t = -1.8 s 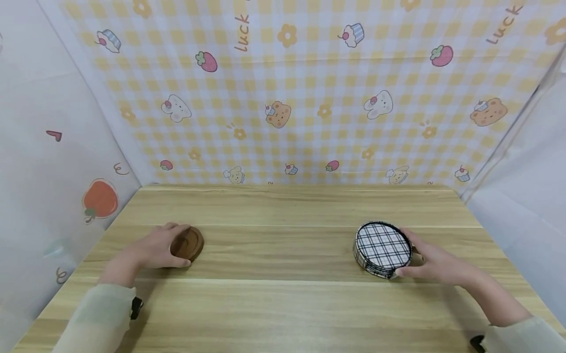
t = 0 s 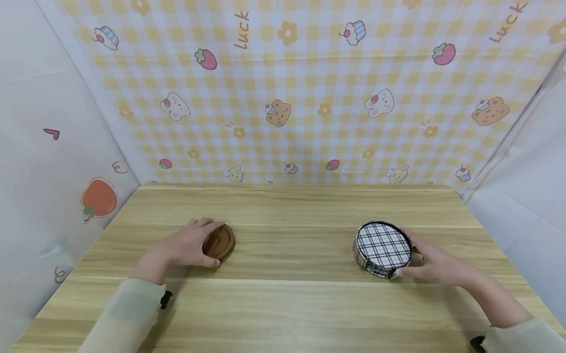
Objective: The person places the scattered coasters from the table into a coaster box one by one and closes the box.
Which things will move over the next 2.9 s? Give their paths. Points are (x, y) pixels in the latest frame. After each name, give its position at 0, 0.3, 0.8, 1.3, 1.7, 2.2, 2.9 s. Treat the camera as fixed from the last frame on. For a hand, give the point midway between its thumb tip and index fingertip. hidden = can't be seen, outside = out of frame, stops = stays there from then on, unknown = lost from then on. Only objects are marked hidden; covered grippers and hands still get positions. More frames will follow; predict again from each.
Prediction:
round brown wooden coaster: (218, 242) (230, 241) (248, 240) (271, 239) (290, 239) (323, 238) (368, 237)
left hand: (217, 243) (228, 242) (248, 241) (272, 241) (291, 243) (324, 242) (368, 240)

